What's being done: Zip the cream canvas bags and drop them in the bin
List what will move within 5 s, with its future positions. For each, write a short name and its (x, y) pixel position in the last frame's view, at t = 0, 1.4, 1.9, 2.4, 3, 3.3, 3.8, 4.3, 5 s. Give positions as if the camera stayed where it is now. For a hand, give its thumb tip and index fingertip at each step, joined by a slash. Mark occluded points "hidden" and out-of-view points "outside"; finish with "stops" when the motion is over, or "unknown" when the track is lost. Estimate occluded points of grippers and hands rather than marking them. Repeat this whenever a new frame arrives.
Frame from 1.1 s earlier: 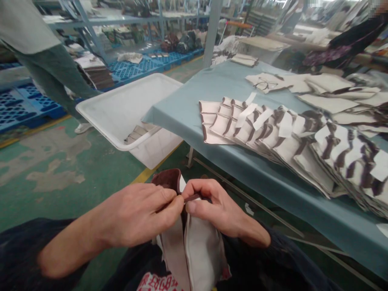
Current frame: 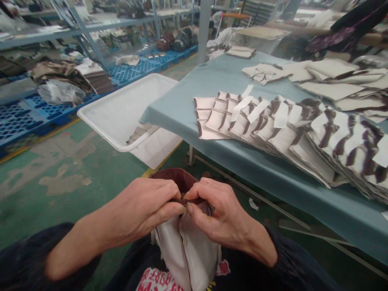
cream canvas bag with brown trim: (188, 241) (168, 221) (185, 223) (184, 218) (178, 222) (174, 223) (171, 230) (174, 233) (178, 229)
left hand: (184, 203)/(168, 215) (139, 194)/(157, 184) (191, 201)/(181, 205) (185, 195)/(182, 202) (170, 195)/(168, 202) (172, 196)/(167, 207) (168, 200)/(163, 209) (162, 203)/(165, 208) (167, 202)/(176, 204)
right hand: (192, 205)/(189, 212) (173, 211)/(188, 213) (185, 205)/(200, 203) (185, 197)/(194, 196) (187, 188)/(186, 196) (181, 194)/(183, 197) (171, 200)/(182, 202) (179, 206)/(186, 209) (178, 207)/(182, 206)

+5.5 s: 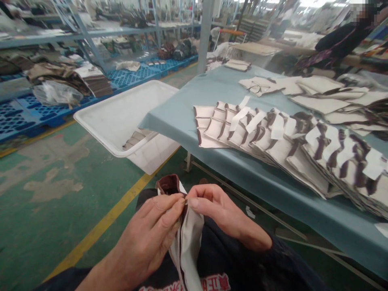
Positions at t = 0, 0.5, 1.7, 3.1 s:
cream canvas bag with brown trim: (185, 238) (179, 242) (178, 254) (178, 218)
left hand: (173, 220)/(187, 206) (171, 209)/(181, 219) (163, 221)/(154, 236) (146, 196)/(133, 217)
right hand: (179, 204)/(190, 213) (185, 217)/(187, 229) (189, 221)/(192, 229) (201, 185)/(216, 188)

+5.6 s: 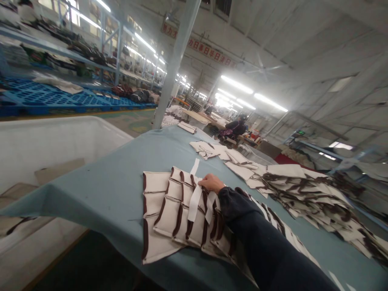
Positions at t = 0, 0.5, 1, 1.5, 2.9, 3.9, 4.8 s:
white fabric strip: (195, 201) (195, 192) hidden hidden hidden hidden hidden
right hand: (198, 181)/(201, 179) (193, 166)/(194, 168) unknown

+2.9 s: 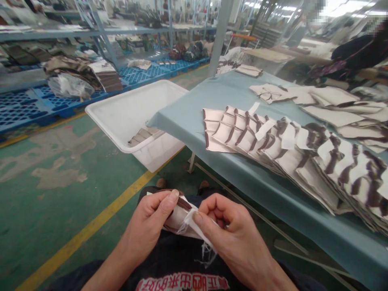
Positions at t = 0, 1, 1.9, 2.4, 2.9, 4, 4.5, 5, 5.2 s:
cream canvas bag with brown trim: (176, 218) (174, 216) (172, 215) (174, 212) (173, 211) (171, 214) (174, 221) (178, 229) (183, 234)
white fabric strip: (197, 226) (185, 213) (181, 209) (179, 208) (179, 209) (179, 223) (185, 239) (192, 244) (185, 234)
left hand: (181, 193)/(182, 218) (178, 193)/(171, 217) (176, 192)/(171, 217) (175, 208)/(180, 210) (174, 208)/(181, 211) (168, 215)/(175, 224) (168, 217)/(177, 232) (176, 213)/(184, 224) (171, 209)/(175, 223)
right hand: (191, 215)/(199, 226) (182, 202)/(187, 212) (180, 199)/(185, 210) (180, 199)/(184, 210) (179, 200)/(184, 211) (176, 211)/(183, 219) (174, 216)/(183, 219) (182, 205)/(187, 212) (183, 207)/(191, 216)

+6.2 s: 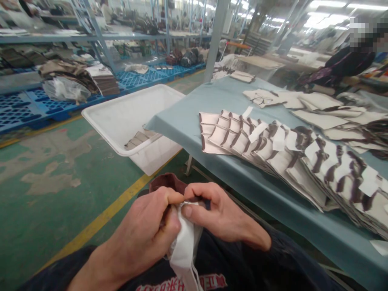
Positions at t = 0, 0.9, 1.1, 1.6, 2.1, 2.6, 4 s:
cream canvas bag with brown trim: (181, 230) (175, 230) (177, 232) (176, 237) (175, 237) (179, 237) (177, 240)
white fabric strip: (183, 241) (185, 240) (185, 246) (178, 252) (174, 246) (174, 246) (173, 250)
left hand: (168, 205)/(182, 209) (167, 201)/(173, 219) (174, 208)/(165, 229) (176, 213)/(167, 233) (184, 207)/(161, 224) (180, 209)/(163, 226) (180, 215)/(166, 228)
right hand: (179, 213)/(192, 217) (192, 213)/(192, 222) (194, 216)/(192, 226) (183, 218)/(183, 226) (190, 216)/(187, 223) (187, 210)/(189, 222) (183, 217)/(187, 225)

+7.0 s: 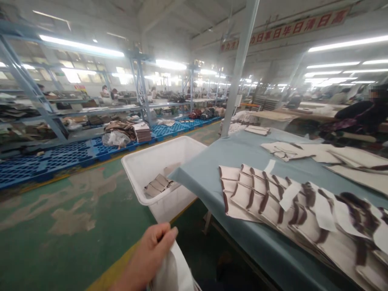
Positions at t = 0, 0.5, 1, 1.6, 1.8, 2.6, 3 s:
cream canvas bag with brown trim: (176, 271) (151, 146) (160, 184) stops
white fabric strip: (182, 268) (168, 135) hidden hidden hidden hidden hidden
cream canvas bag with brown trim: (233, 192) (233, 192) (237, 189) (210, 203) (201, 244) outside outside
left hand: (180, 227)/(162, 245) (154, 128)/(151, 134) (239, 208)/(231, 223) (200, 203)/(191, 207) unknown

